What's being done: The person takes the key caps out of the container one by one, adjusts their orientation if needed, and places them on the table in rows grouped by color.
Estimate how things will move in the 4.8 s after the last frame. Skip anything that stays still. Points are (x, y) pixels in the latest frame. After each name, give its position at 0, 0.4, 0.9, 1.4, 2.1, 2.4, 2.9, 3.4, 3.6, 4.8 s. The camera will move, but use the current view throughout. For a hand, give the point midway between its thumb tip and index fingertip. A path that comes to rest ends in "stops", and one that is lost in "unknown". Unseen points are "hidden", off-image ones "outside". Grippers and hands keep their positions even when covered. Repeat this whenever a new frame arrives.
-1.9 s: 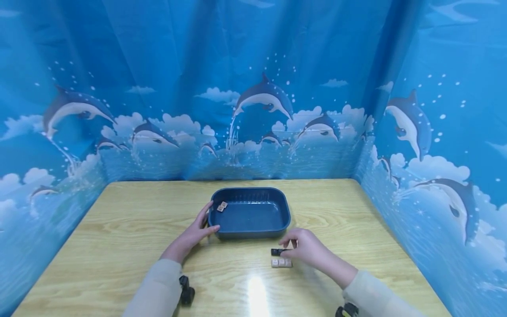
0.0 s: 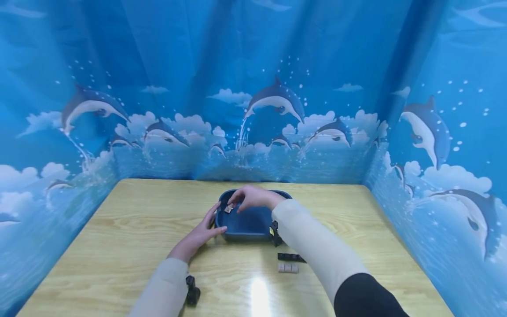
pale pink keycap: (227, 210) (227, 210) (229, 211) (238, 212) (251, 214) (258, 214) (267, 219) (285, 235) (291, 243) (308, 260)
right hand: (232, 208) (228, 211) (228, 216) (233, 224) (249, 216) (255, 217) (263, 223) (280, 239) (288, 246) (307, 261)

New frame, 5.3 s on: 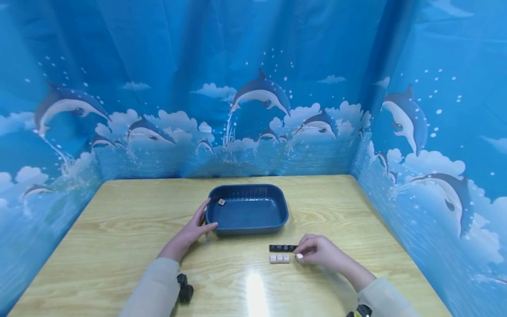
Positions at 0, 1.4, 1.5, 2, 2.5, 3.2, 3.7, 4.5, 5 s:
right hand: (296, 258) (292, 260) (292, 260) (292, 261) (295, 252) (274, 224) (253, 210) (229, 201) (220, 204)

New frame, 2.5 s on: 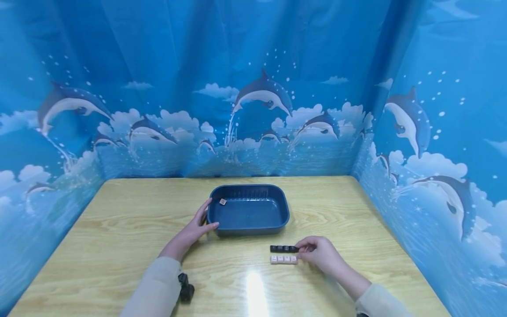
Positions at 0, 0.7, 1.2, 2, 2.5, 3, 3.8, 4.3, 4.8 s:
pale pink keycap: (223, 202) (223, 202) (223, 202) (223, 202) (223, 202) (224, 204) (230, 215) (242, 214) (247, 215)
right hand: (296, 253) (276, 224) (255, 210) (230, 201) (222, 204) (221, 208) (227, 220) (240, 218) (243, 216)

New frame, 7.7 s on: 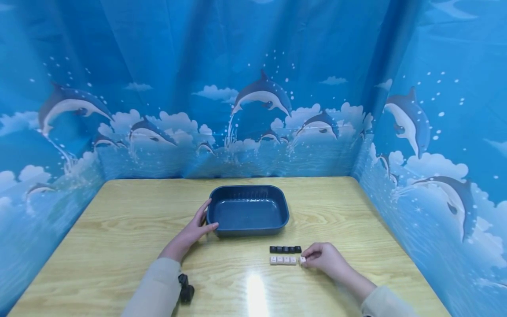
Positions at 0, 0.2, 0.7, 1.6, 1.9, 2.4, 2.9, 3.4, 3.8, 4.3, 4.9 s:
right hand: (302, 262) (301, 261) (300, 262) (300, 257) (302, 250) (301, 251) (300, 252) (300, 246) (285, 255) (275, 262) (271, 261)

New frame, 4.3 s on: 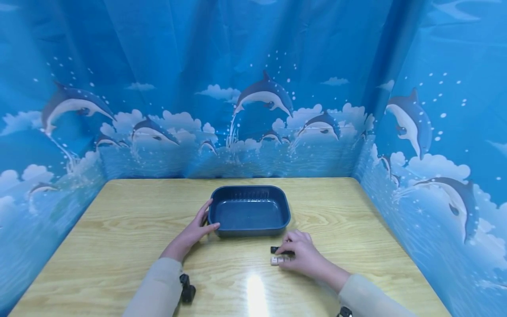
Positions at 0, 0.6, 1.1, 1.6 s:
right hand: (277, 262) (272, 262) (271, 261) (283, 249)

